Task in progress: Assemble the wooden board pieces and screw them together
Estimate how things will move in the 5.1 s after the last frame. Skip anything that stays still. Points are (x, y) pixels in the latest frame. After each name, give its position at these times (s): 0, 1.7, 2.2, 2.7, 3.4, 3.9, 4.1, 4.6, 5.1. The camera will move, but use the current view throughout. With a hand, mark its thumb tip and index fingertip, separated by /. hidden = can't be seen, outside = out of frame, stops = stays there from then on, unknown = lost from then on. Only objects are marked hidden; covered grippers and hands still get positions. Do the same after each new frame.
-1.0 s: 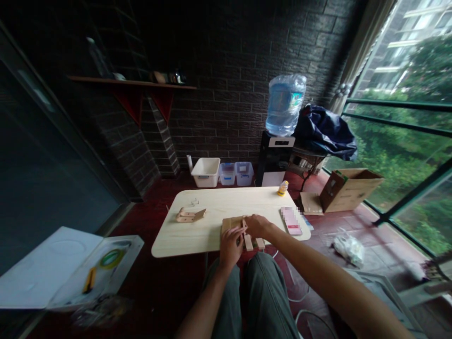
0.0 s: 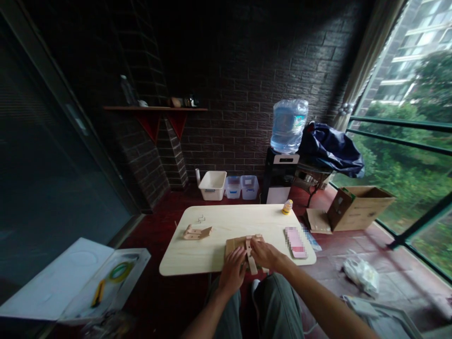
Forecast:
wooden board assembly: (251, 255) (249, 248) (250, 247) (250, 247) (250, 247) (250, 245) stops
small brown cardboard box: (234, 246) (234, 246) (234, 246) (234, 246) (240, 248) (242, 265) (242, 268) (245, 268) (251, 268)
left hand: (244, 264)/(249, 251) (243, 260)/(248, 249) (244, 259)/(249, 248) (244, 259)/(249, 249) (244, 255)/(248, 245) (244, 244)/(242, 237) (241, 245)/(237, 238) (241, 248)/(236, 242) (243, 253)/(238, 245)

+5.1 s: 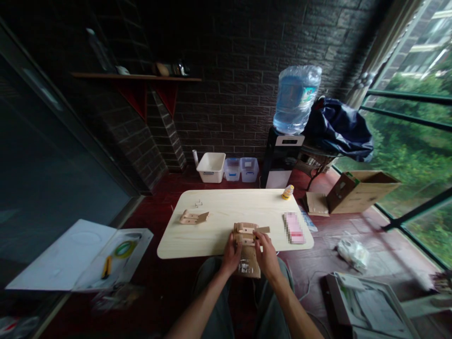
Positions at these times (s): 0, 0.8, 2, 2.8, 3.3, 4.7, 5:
right hand: (258, 242)/(253, 232) (263, 255)/(258, 244) (260, 247)/(261, 248) (262, 254)/(261, 251) (262, 254)/(261, 250) (262, 251)/(261, 247) (261, 251)/(262, 246)

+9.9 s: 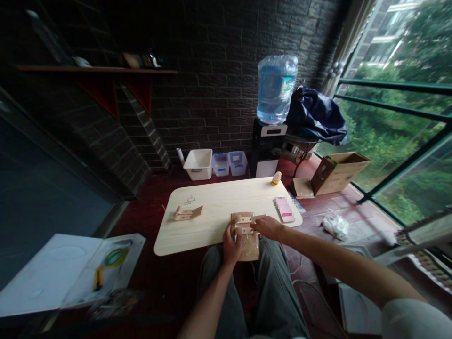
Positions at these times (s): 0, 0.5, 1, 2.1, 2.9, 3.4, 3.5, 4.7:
wooden board assembly: (244, 224) (244, 224) (244, 223) (245, 225) (246, 218) (247, 219) (248, 219) (247, 214)
small brown cardboard box: (246, 243) (247, 243) (246, 242) (247, 244) (246, 239) (246, 240) (246, 239) (246, 232)
yellow and black screwdriver: hidden hidden hidden hidden (296, 238) (283, 232) (281, 226) hidden
left hand: (239, 233)/(231, 224) (239, 232)/(231, 223) (238, 231)/(231, 223) (238, 232)/(231, 224) (236, 225)/(230, 219) (241, 224)/(232, 212) (239, 219)/(233, 211) (240, 218)/(235, 210)
right hand: (257, 230)/(254, 229) (255, 230)/(255, 226) (254, 229)/(252, 227) (255, 229)/(254, 225) (299, 238)/(296, 238) (278, 225)/(273, 229) (275, 224)/(272, 218) unknown

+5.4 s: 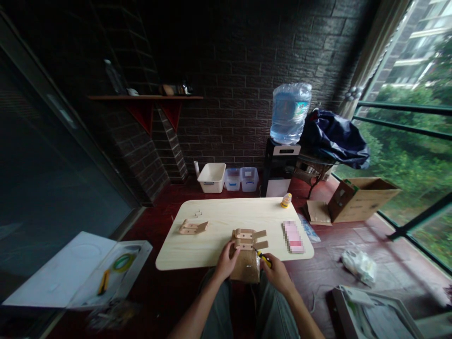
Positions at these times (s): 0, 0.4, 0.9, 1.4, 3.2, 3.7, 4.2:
small brown cardboard box: (245, 263) (245, 262) (245, 262) (246, 257) (245, 251) stops
left hand: (238, 249)/(236, 243) (237, 251)/(235, 243) (236, 252)/(234, 243) (238, 247)/(236, 240) (199, 205)/(195, 205) (193, 214)/(187, 214) unknown
right hand: (261, 260)/(260, 260) (257, 254)/(256, 252) (260, 257)/(259, 254) (272, 266)/(268, 260) (271, 262)/(266, 263) (268, 257)/(264, 258) (264, 252)/(262, 254)

